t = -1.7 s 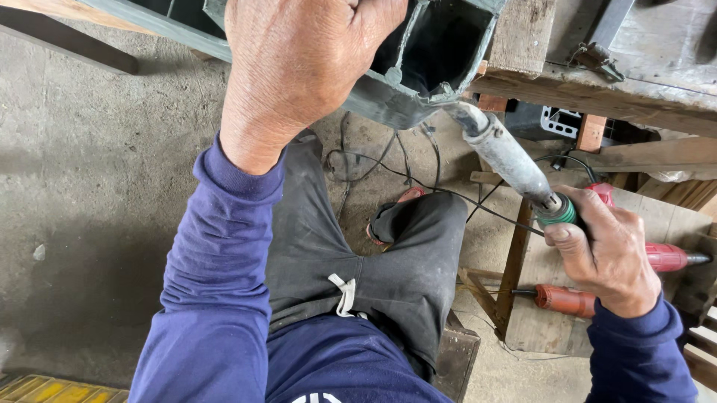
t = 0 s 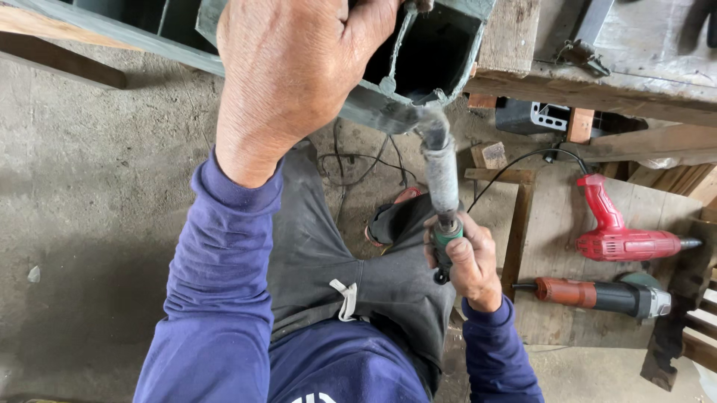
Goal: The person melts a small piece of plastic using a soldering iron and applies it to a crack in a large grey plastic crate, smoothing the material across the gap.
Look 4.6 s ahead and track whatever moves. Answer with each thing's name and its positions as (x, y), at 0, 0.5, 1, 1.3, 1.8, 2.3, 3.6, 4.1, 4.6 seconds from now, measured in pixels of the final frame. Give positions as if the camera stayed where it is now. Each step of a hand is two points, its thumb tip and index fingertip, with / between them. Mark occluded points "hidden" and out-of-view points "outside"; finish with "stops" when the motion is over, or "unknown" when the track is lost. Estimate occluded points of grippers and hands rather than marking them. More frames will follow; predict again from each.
soldering iron with green handle: (445, 201) (442, 206) (423, 210) (414, 208) (415, 202) (423, 210) (463, 218) stops
crumpled whitish rag: hidden hidden (420, 17) (347, 61) (313, 179) (318, 186) (410, 114) (388, 119) (412, 119)
right hand: (456, 244)/(430, 226) (444, 249)/(426, 229) (425, 255)/(409, 239) (409, 253)/(400, 235) (404, 243)/(402, 228) (416, 256)/(403, 235) (443, 260)/(425, 242) stops

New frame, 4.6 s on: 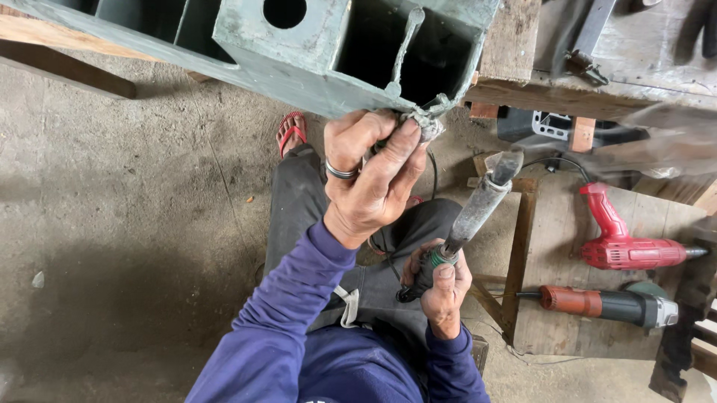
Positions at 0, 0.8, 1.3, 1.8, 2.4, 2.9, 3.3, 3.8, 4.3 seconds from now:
soldering iron with green handle: (466, 224) (454, 236) (450, 237) (428, 227) (401, 211) (411, 209) (436, 218) (447, 224) (466, 230)
crumpled whitish rag: (417, 125) hidden hidden hidden hidden (353, 57) (352, 53) (361, 15) (354, 15)
left hand: (420, 141)/(413, 128) (395, 105)/(401, 77) (423, 101)/(409, 94) (427, 97)/(409, 85) (417, 88)/(406, 74) (363, 10)/(362, 22) (372, 19)/(353, 11) (365, 40)/(353, 16) (347, 46)/outside
right hand: (447, 268)/(429, 248) (432, 279)/(419, 257) (427, 283)/(414, 260) (410, 271)/(403, 247) (395, 257)/(384, 238) (395, 252)/(396, 230) (419, 278)/(434, 237) (436, 271)/(471, 245) (459, 283)/(496, 249)

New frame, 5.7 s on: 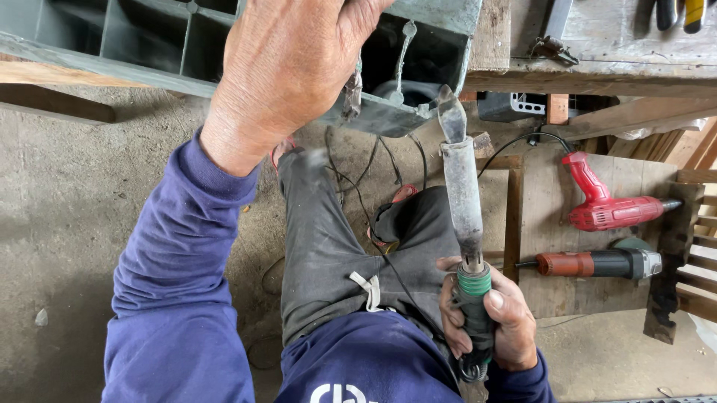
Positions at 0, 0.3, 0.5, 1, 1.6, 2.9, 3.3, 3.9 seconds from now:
soldering iron with green handle: (467, 229) (464, 228) (463, 228) (494, 225) (439, 242) (432, 215) (420, 199) (422, 192)
right hand: (496, 295)/(442, 262) (501, 290)/(438, 267) (500, 289)/(441, 264) (503, 294)/(462, 252) (460, 304)/(419, 275) (435, 267)/(412, 239) (435, 244)/(415, 220) (439, 233)/(415, 209)

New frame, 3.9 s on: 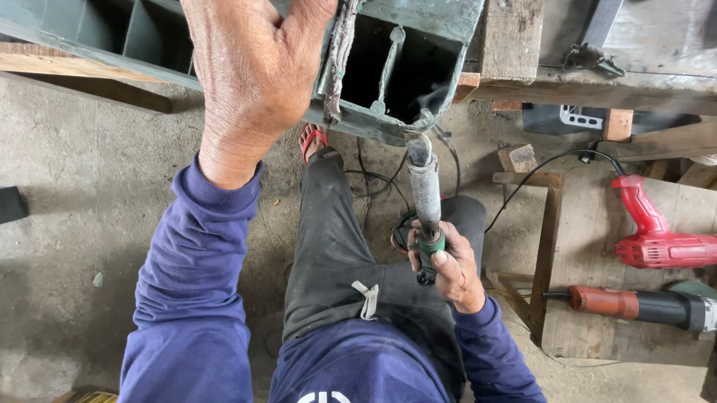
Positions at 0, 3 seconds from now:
soldering iron with green handle: (427, 207) (517, 185)
right hand: (437, 254)/(419, 224) (560, 215)/(557, 174)

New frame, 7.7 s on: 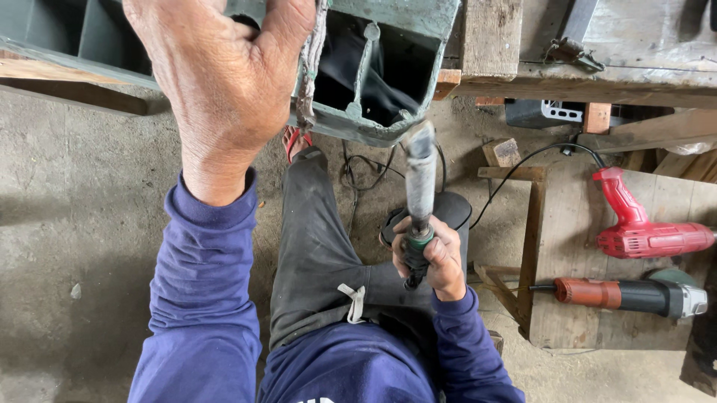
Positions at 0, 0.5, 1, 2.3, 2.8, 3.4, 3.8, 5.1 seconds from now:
soldering iron with green handle: (419, 210) (427, 216) (409, 212) (467, 218) (444, 223) (602, 182) outside outside
right hand: (436, 248)/(400, 230) (437, 254)/(404, 237) (426, 249)/(393, 234) (458, 264)/(441, 233) (437, 274)/(422, 242) (551, 231)/(551, 199) (626, 131)/(635, 104) (655, 11)/(668, 7)

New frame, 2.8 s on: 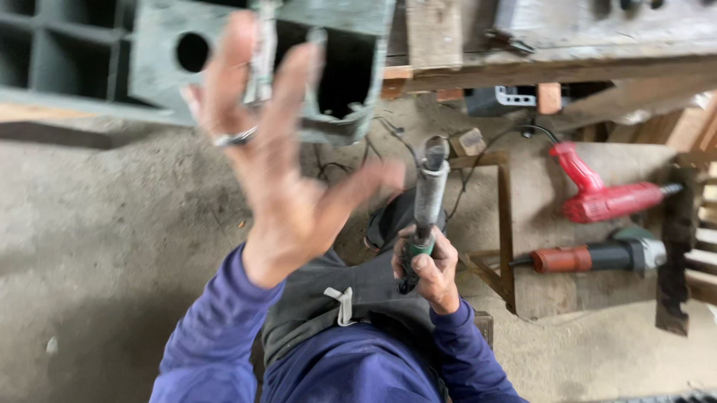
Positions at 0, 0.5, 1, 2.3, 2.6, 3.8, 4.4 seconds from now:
soldering iron with green handle: (426, 213) (566, 162) (656, 48) outside outside outside (672, 69)
left hand: (397, 184)/(302, 73) (552, 174)/(530, 186) (615, 84)/(604, 73) outside outside outside (628, 53)/(630, 66)
right hand: (422, 261)/(407, 233) (524, 210)/(522, 182) (580, 113)/(586, 88) (596, 4)/(608, 1) (598, 5)/(607, 1) outside (607, 104)/(613, 97)

